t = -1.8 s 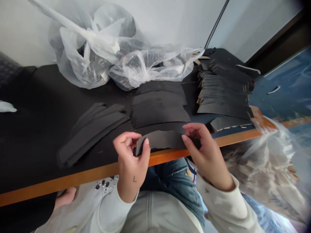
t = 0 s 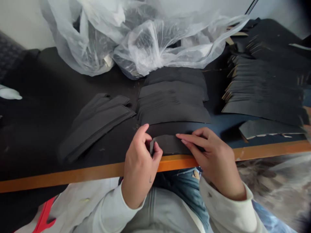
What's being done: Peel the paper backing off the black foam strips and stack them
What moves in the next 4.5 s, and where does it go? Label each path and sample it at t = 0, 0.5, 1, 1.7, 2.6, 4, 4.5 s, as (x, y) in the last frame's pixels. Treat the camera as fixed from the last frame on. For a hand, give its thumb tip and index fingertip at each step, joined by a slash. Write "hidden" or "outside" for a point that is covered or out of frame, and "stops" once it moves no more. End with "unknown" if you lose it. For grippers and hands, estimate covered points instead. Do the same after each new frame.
black foam strip: (171, 144) (163, 152) (159, 152) (186, 149) (193, 149) (176, 178) (176, 178)
left hand: (153, 144)/(148, 124) (138, 146)/(129, 131) (137, 148)/(134, 133) (191, 187)/(185, 140) (189, 185)/(191, 143) (87, 178)/(119, 165) (113, 154)/(124, 131)
right hand: (186, 139)/(178, 135) (185, 139)/(178, 134) (184, 141)/(178, 135) (204, 136)/(209, 123) (206, 145)/(213, 155) (192, 151)/(185, 138) (181, 166)/(184, 140)

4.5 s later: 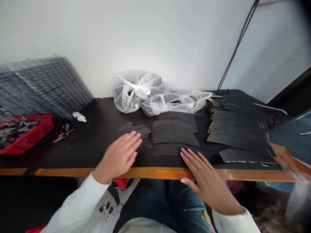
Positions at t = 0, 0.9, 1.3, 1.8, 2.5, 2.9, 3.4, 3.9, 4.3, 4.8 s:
black foam strip: (245, 157) (221, 179) (205, 152) (195, 162) (184, 173) (182, 175) (206, 174) (190, 167) (188, 167) (196, 170)
left hand: (136, 154)/(144, 141) (190, 183)/(186, 197) (186, 178)/(182, 187) (184, 183)/(176, 190) (181, 179)/(173, 188) (177, 179)/(174, 188) (174, 183)/(170, 187) (175, 180)/(173, 183) (173, 179)/(172, 184) (177, 180)/(175, 185)
right hand: (180, 178)/(180, 153) (225, 185)/(213, 179) (196, 182)/(192, 169) (178, 188)/(191, 193) (176, 190)/(185, 191) (175, 190)/(183, 189) (175, 185)/(179, 189) (173, 182)/(174, 185) (172, 186)/(173, 188) (178, 183)/(183, 192)

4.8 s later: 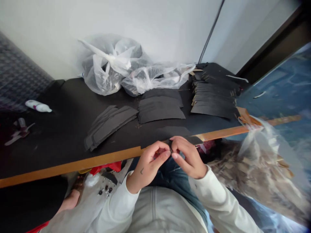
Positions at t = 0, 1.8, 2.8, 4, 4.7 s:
black foam strip: (185, 139) (200, 134) (160, 132) (160, 137) (153, 140)
brown paper backing: hidden (195, 163) (189, 151) (188, 145) (238, 142)
left hand: (170, 151)/(169, 155) (187, 151)/(186, 148) (158, 137)/(155, 136) (159, 144)/(158, 137) (145, 139)/(139, 143)
right hand: (172, 153)/(176, 159) (208, 110)/(203, 126) (188, 142)/(183, 143) (174, 142)/(186, 148) (225, 134)/(233, 142)

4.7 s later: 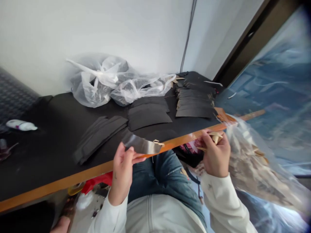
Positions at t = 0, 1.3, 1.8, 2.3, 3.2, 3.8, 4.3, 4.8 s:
black foam strip: (142, 145) (134, 163) (134, 147) (151, 142) (146, 147) (145, 143) (148, 142) (152, 135)
brown paper backing: (214, 138) (280, 145) hidden hidden hidden hidden hidden hidden
left hand: (134, 144)/(130, 149) (130, 160)/(130, 159) (136, 139)/(133, 141) (143, 132)/(147, 137) (140, 141)/(142, 138) (138, 139)/(145, 140) (138, 140)/(136, 131) (142, 134)/(138, 132)
right hand: (203, 132)/(211, 139) (282, 130)/(271, 129) (242, 130)/(246, 128) (217, 123)/(219, 122) (171, 121)/(174, 125) (160, 127)/(162, 124) (160, 142)/(159, 142) (160, 128)/(166, 124)

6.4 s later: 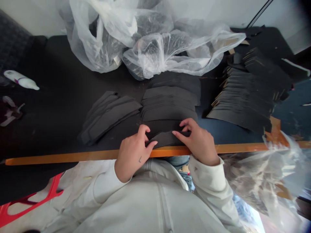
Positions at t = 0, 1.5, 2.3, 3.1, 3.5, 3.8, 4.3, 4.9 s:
black foam strip: (165, 138) (179, 136) (179, 135) (178, 135) (178, 138) (179, 139) (176, 141) (175, 146)
left hand: (153, 142)/(149, 133) (172, 174)/(177, 138) (173, 168)/(184, 142) (170, 163)/(180, 141) (173, 175)/(175, 146) (175, 176)/(177, 136) (168, 138)/(184, 137) (174, 155)/(179, 140)
right hand: (175, 131)/(181, 127) (189, 127)/(201, 124) (187, 134)/(195, 129) (192, 133)/(198, 130) (189, 141)/(192, 134) (190, 140)/(195, 132) (187, 146)/(183, 137) (187, 158)/(190, 159)

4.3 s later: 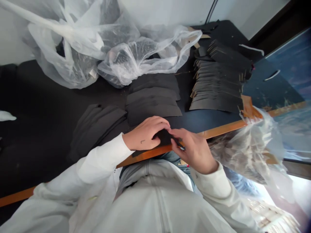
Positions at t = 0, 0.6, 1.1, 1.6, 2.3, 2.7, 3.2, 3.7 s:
black foam strip: (163, 138) (164, 142) (170, 142) (168, 145) (171, 142) (162, 134) (169, 132) (170, 133)
left hand: (157, 137)/(170, 132) (167, 152)/(168, 137) (164, 146)/(170, 128) (155, 150)/(166, 137) (162, 156)/(167, 139) (163, 165)/(156, 131) (166, 171)/(169, 134) (166, 172)/(169, 135)
right hand: (174, 140)/(167, 133) (176, 151)/(175, 151) (179, 140)/(184, 139) (182, 142)/(184, 144) (181, 136)/(182, 138) (177, 128)/(183, 130) (180, 128)/(182, 132) (201, 129)/(204, 117)

